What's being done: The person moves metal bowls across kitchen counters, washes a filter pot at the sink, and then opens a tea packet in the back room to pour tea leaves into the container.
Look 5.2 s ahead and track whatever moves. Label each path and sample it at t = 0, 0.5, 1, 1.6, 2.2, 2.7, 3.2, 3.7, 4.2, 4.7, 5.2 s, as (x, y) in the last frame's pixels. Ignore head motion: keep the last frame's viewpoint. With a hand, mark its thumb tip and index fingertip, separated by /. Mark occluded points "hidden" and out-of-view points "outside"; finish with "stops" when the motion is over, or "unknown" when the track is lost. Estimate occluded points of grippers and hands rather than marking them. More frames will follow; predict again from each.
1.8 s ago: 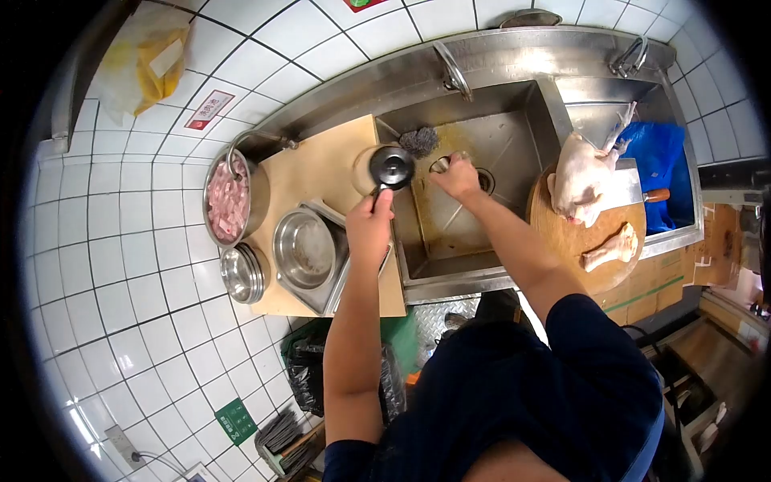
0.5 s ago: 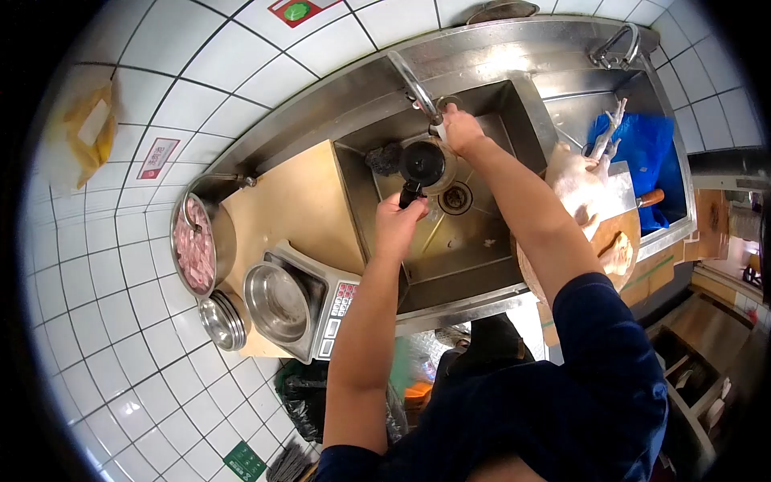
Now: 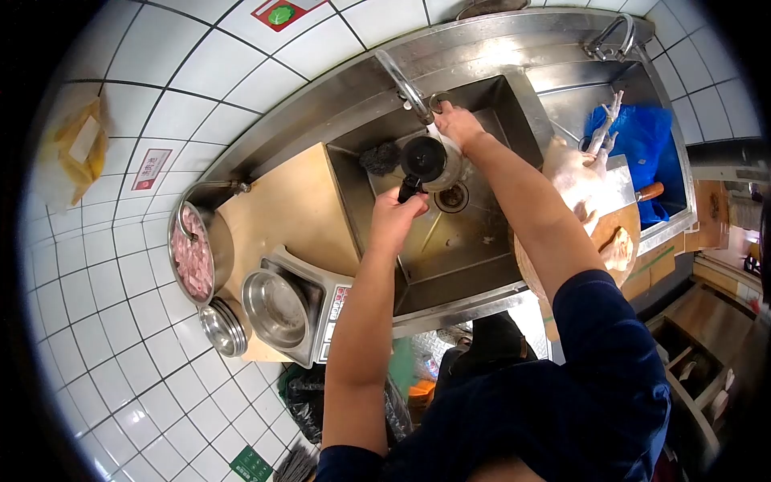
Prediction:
glass teapot with black lid: (429, 160) (430, 157) (430, 156) (430, 154) (422, 163) (392, 177) (343, 179) (344, 175) (338, 181) (340, 204) (346, 230)
metal tea filter: (438, 106) (440, 108) (438, 109) hidden hidden hidden (389, 195) (393, 192) (408, 208) (415, 220) (422, 233)
small clear glass cup: (441, 101) (443, 101) hidden hidden hidden hidden (390, 162) (387, 206) (383, 205) (388, 215) (396, 229)
right hand: (431, 130)/(413, 102) (439, 136)/(431, 120) (442, 139)/(421, 117) (431, 124)/(412, 111) (427, 130)/(413, 99) (415, 162)/(408, 123) (393, 210)/(381, 164) (380, 191)/(387, 169) (411, 190)/(403, 194) (419, 204)/(408, 207) (430, 220)/(421, 222)

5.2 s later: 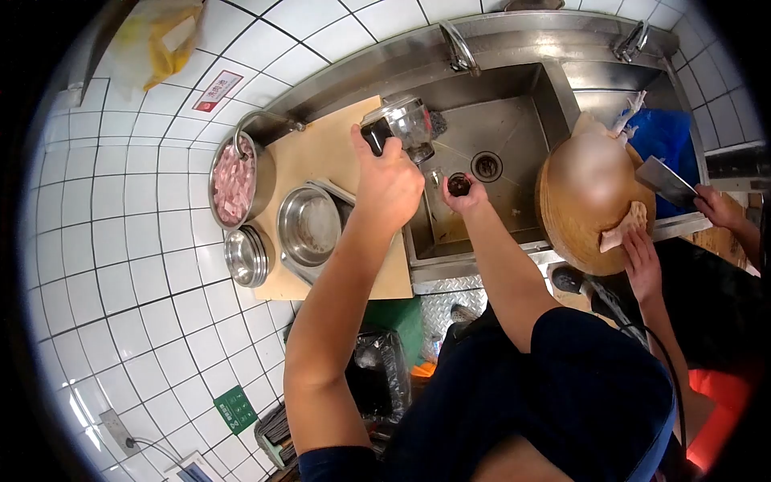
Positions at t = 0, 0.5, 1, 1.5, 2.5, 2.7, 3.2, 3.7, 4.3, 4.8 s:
glass teapot with black lid: (404, 128) (391, 213) (398, 348) (576, 437) (713, 381) (729, 359) (758, 319) hidden hidden hidden
metal tea filter: (458, 184) (465, 193) (476, 340) (579, 452) (699, 410) (715, 391) hidden hidden hidden hidden
small clear glass cup: (435, 177) (442, 180) (547, 340) (596, 449) (711, 406) (724, 387) hidden hidden hidden hidden
left hand: (410, 181)/(404, 178) (391, 270)/(383, 262) (384, 355)/(388, 356) (564, 437)/(554, 438) (702, 389)/(701, 387) (719, 370)/(720, 366) (752, 330)/(753, 325) unknown
right hand: (466, 174)/(458, 174) (474, 193)/(464, 193) (461, 369)/(486, 336) (571, 464)/(593, 455) (697, 422)/(717, 407) (713, 404)/(731, 386) unknown

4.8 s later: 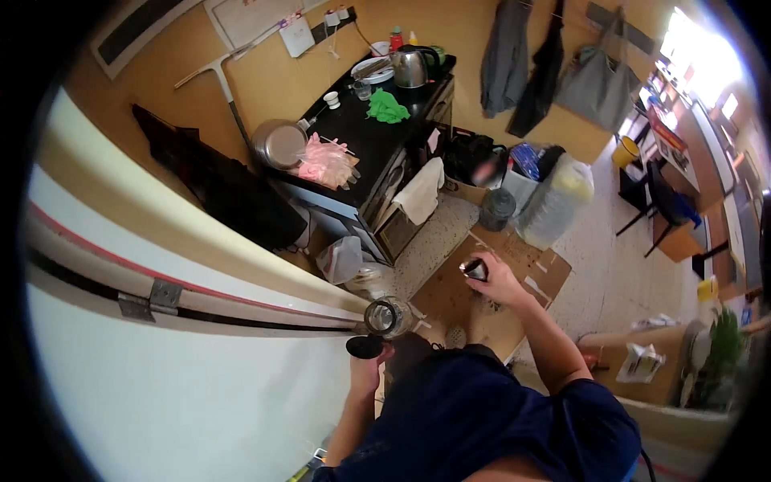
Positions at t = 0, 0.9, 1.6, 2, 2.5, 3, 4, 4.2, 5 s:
glass teapot with black lid: (385, 319) (365, 166) (370, 155) (368, 128) (366, 125) (361, 135) stops
metal tea filter: (477, 270) (372, 143) (350, 121) (363, 130) (359, 125) stops
small clear glass cup: (467, 266) (368, 128) (339, 112) stops
left hand: (382, 346)/(382, 346) (361, 176)/(367, 177) (381, 162)/(380, 166) (375, 128)/(373, 128) (376, 130)/(372, 129) (371, 137)/(366, 142) (396, 159)/(380, 163) (404, 175)/(396, 177) (459, 186)/(451, 182)
right hand: (470, 281)/(475, 255) (374, 135)/(363, 123) (352, 108)/(341, 102) (369, 113)/(354, 97) (398, 67)/(396, 52) (405, 36)/(410, 30) (481, 131)/(481, 129) (514, 190)/(516, 190) (538, 191)/(543, 194)

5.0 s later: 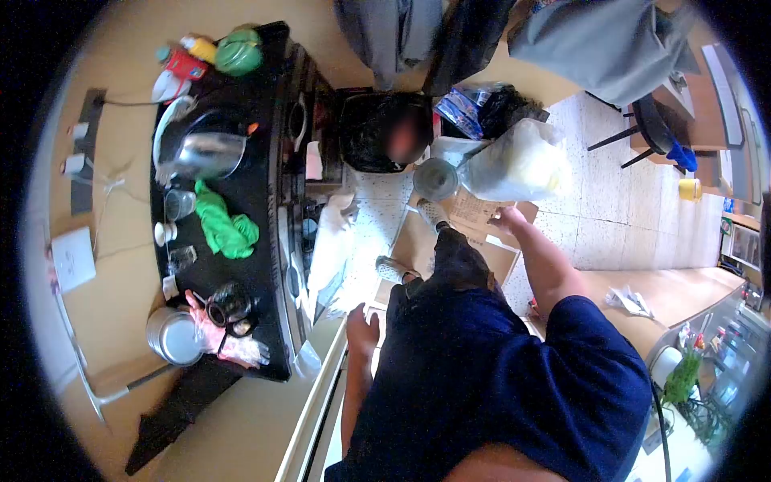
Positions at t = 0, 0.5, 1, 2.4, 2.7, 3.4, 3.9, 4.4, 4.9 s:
blue printed plastic package: (460, 112) (460, 112) (461, 118) (436, 116) (388, 113) stops
green foil tea pouch: hidden hidden hidden hidden (442, 98) hidden hidden (448, 121) (388, 244)
left hand: (374, 315)/(363, 304) (414, 301)/(404, 296) (419, 299)/(413, 298) (423, 305)/(421, 304) (420, 293)/(420, 293) (430, 300)/(429, 300) (427, 294)/(427, 295) (417, 291)/(414, 289) (381, 318)/(352, 308)
right hand: (488, 221)/(496, 213) (490, 134)/(487, 117) (469, 118)/(470, 96) (433, 114)/(437, 105) (389, 118)/(383, 105) (463, 99)/(467, 92) (458, 96)/(457, 94) (452, 114)/(454, 112) (388, 221)/(384, 211)

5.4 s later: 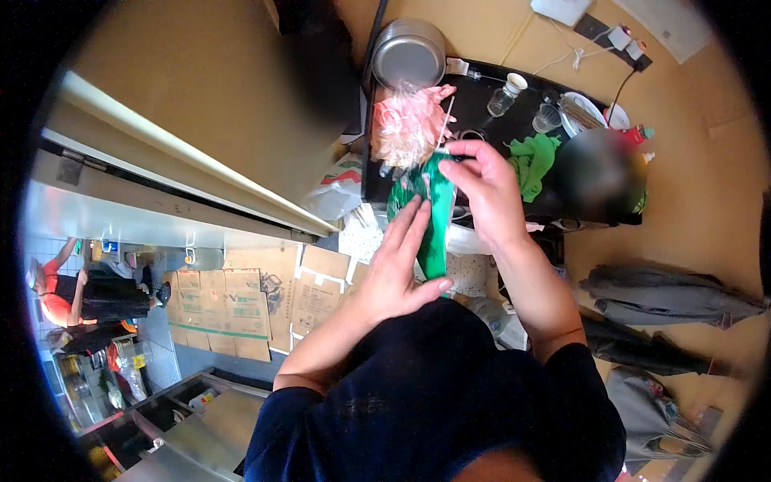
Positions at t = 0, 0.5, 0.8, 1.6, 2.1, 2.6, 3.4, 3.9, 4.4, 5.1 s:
green foil tea pouch: (426, 207) (394, 172) (406, 166) (403, 166) (402, 166) (399, 162) (394, 155) (398, 164) (402, 162) (407, 153)
left hand: (450, 281)/(428, 205) (405, 183)/(383, 149) (420, 179)/(398, 150) (414, 186)/(402, 156) (408, 184)/(403, 161) (410, 176)/(402, 156) (406, 169)/(396, 153) (381, 167)/(373, 178) (383, 159)/(373, 171) (388, 158)/(381, 166)
right hand: (447, 165)/(449, 151) (406, 158)/(405, 152) (427, 171)/(420, 162) (422, 172)/(416, 159) (417, 169)/(415, 157) (418, 162)/(414, 153) (411, 169)/(413, 163) (421, 162)/(432, 161) (420, 156)/(420, 145) (398, 179)/(397, 178)

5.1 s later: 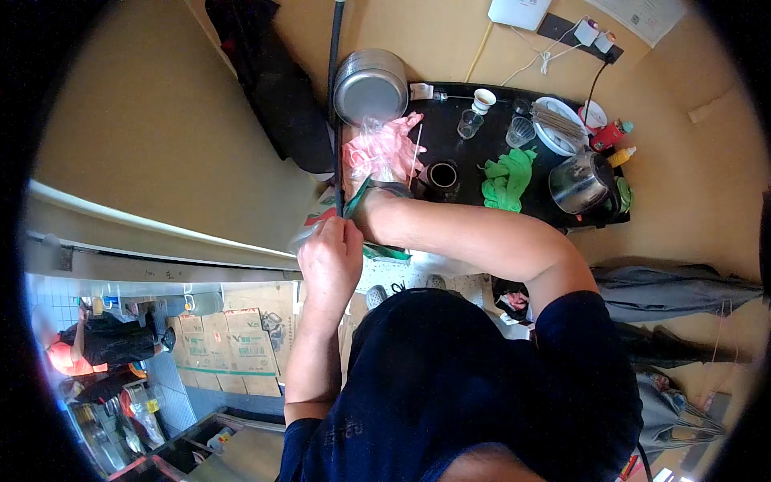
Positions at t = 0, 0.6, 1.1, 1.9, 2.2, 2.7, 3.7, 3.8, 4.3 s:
green foil tea pouch: (367, 217) (362, 218) (364, 222) (386, 230) (383, 227) (378, 218) stops
pinch of dried tea leaves: hidden hidden hidden (386, 201) (376, 196) (438, 133) (442, 169) (442, 169) hidden
left hand: (349, 225)/(344, 233) (350, 219)/(343, 231) (347, 212)/(340, 225) (354, 203)/(353, 210) (348, 198)/(348, 206) (346, 201)/(346, 212) stops
right hand: (370, 227)/(370, 226) (363, 223)/(366, 219) (367, 215)/(372, 214) (389, 214)/(375, 206) (382, 212)/(369, 202) (438, 145)/(427, 137) (447, 177)/(440, 168) (447, 176)/(440, 167) (446, 170)/(443, 169)

